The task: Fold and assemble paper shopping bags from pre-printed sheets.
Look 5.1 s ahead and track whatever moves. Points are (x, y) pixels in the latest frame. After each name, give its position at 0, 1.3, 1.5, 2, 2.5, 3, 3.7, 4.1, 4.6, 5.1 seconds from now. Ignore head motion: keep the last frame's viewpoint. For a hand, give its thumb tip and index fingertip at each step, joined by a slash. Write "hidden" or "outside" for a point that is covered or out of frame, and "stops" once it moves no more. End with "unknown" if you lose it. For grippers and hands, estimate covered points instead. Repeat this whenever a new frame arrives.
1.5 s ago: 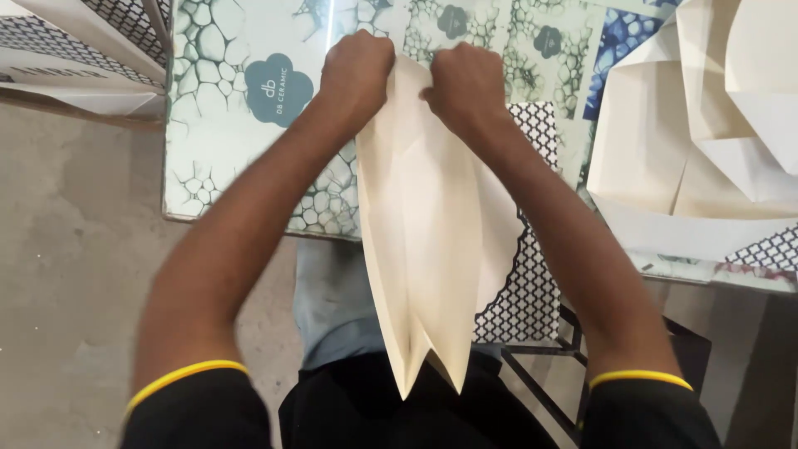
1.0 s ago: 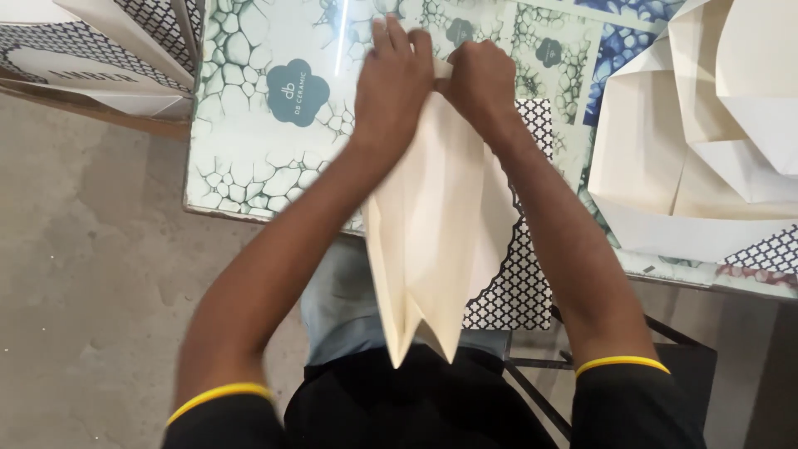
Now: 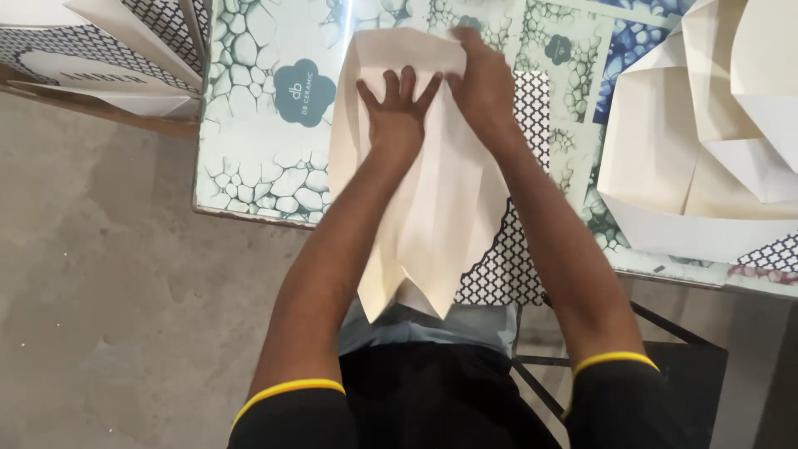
white paper bag with black lattice print: (436, 181) (470, 146) (461, 142) (460, 149) (463, 133) (463, 140) (471, 151) (465, 150) (455, 146) (447, 156)
left hand: (409, 115)/(432, 70) (419, 219)/(429, 206) (411, 226)/(425, 208) (404, 216)/(419, 183) (415, 203)/(395, 187) (397, 213)/(398, 199) (423, 216)/(428, 210) (412, 232)/(427, 212) (414, 245)/(436, 213) (420, 251)/(423, 227)
right hand: (444, 78)/(447, 55) (379, 251)/(390, 216) (361, 249)/(371, 230) (416, 233)/(461, 207) (427, 213)/(434, 189) (441, 223)/(440, 201) (443, 220)/(443, 210) (448, 228)/(445, 213) (449, 228)/(448, 209) (460, 247)/(442, 231)

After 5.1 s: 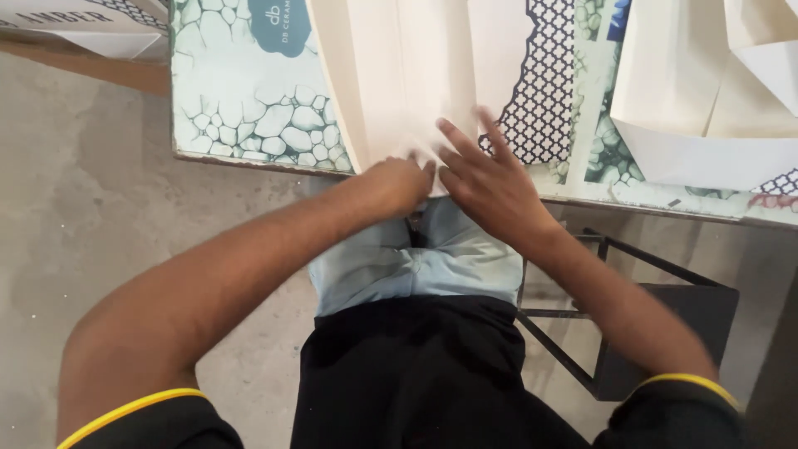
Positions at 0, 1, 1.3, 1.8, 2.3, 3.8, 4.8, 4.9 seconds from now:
white paper bag with black lattice print: (443, 77) (456, 86) (454, 88) (462, 84) (460, 83) (469, 81) (452, 71) (454, 74)
left hand: (417, 190)/(420, 166) (372, 215)/(369, 206) (370, 214)/(371, 203) (382, 199)/(389, 166) (396, 191)/(407, 144) (400, 175)/(411, 141) (366, 154)/(365, 139) (371, 151)/(365, 137)
right hand: (458, 175)/(439, 157) (435, 193)/(436, 178) (434, 190)/(423, 166) (437, 188)/(431, 176) (436, 190)/(428, 173) (451, 189)/(450, 187) (450, 173)/(440, 153) (449, 173)/(441, 152)

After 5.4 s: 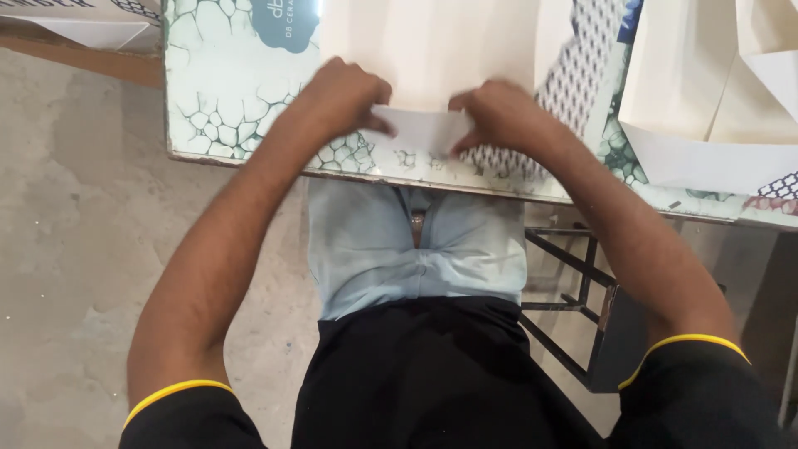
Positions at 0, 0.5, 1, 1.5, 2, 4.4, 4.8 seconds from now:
white paper bag with black lattice print: (455, 65) (443, 63) (437, 64) (438, 60) (436, 60) (465, 130) (470, 128)
left hand: (384, 134)/(372, 109) (420, 96)/(389, 80) (429, 89)/(413, 43) (435, 93)/(442, 57) (472, 85)/(464, 42) unknown
right hand: (453, 159)/(453, 126) (450, 97)/(458, 75) (440, 96)/(451, 57) (454, 69)/(461, 53) (488, 40)/(483, 36) outside (495, 1)/outside

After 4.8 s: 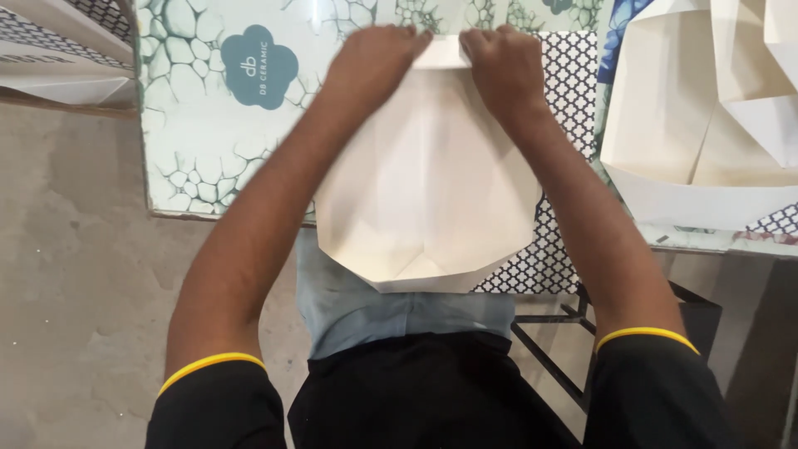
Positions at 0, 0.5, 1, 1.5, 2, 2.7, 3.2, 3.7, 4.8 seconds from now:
white paper bag with black lattice print: (449, 168) (450, 174) (453, 170) (448, 169) (447, 178) (450, 173) (440, 172) (450, 139) (474, 125)
left hand: (401, 52)/(424, 37) (421, 117)/(426, 43) (445, 102)/(464, 42) (474, 44)/(469, 17) outside (421, 49)/outside (343, 69)/(319, 21) (364, 237)/(329, 221) (400, 203)/(409, 158)
right hand: (468, 42)/(468, 39) (464, 102)/(467, 48) (468, 116)/(480, 61) (465, 120)/(476, 78) (458, 124)/(471, 93) (459, 124)/(474, 59) (445, 112)/(476, 49) (440, 34)/outside outside

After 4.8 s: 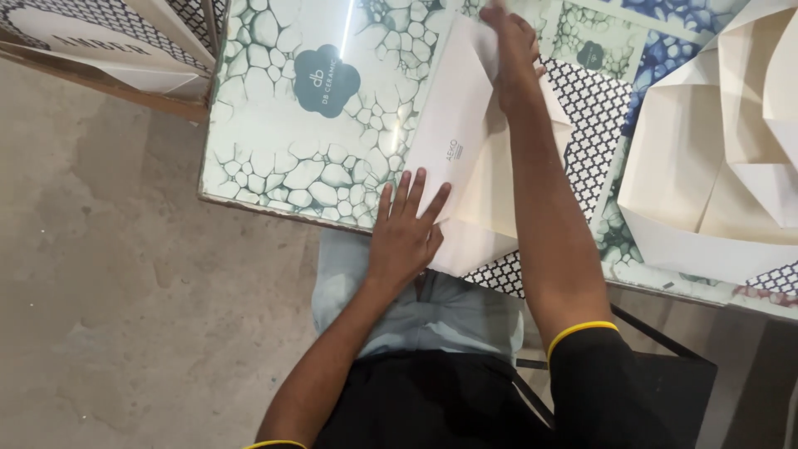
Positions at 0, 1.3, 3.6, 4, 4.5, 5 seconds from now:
white paper bag with black lattice print: (505, 162) (453, 154) (460, 120) (456, 123) hidden hidden
white paper bag with black lattice print: outside outside outside outside (486, 163) (480, 139)
left hand: (427, 222)/(445, 181) (419, 245)/(396, 202) (430, 249)/(463, 182) (446, 257)/(465, 184) (402, 260)/(426, 219) (435, 253)/(447, 183)
right hand: (488, 14)/(486, 12) (560, 127)/(547, 107) outside outside (443, 246)/(459, 224) (473, 9)/outside

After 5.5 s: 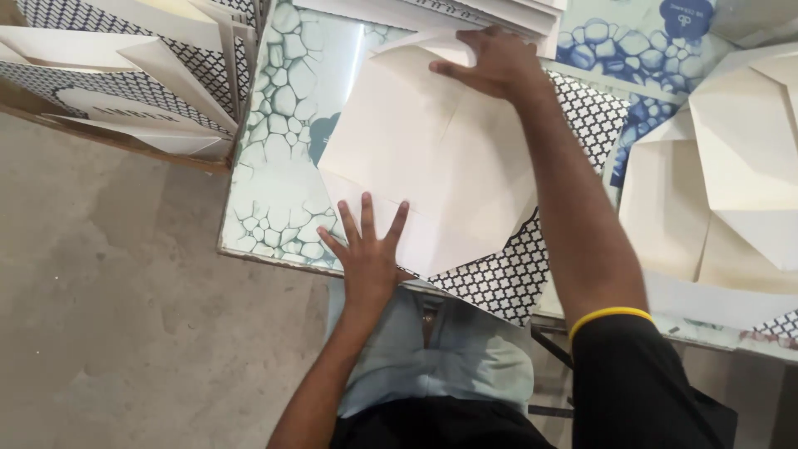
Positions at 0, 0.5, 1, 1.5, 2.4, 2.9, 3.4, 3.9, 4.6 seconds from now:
white paper bag with black lattice print: (461, 168) (473, 189) (478, 207) (473, 203) (485, 204) (467, 209) (372, 201) hidden hidden
white paper bag with black lattice print: (751, 156) (751, 156) (751, 156) (751, 156) (751, 156) outside (520, 225) (478, 213) (484, 203)
left hand: (422, 278)/(409, 203) (434, 302)/(438, 239) (455, 251)/(446, 197) (464, 140)/(462, 102) (481, 264)/(486, 227) (474, 264)/(477, 227) (434, 254)/(434, 234) (364, 231)/(345, 198) (430, 294)/(470, 277)
right hand: (434, 76)/(463, 33) (434, 129)/(464, 60) (450, 125)/(466, 82) (482, 104)/(511, 73) (697, 237)/(752, 160) (725, 277)/(762, 241) (482, 352)/(492, 276) (467, 326)/(460, 266) (640, 330)/(686, 277)

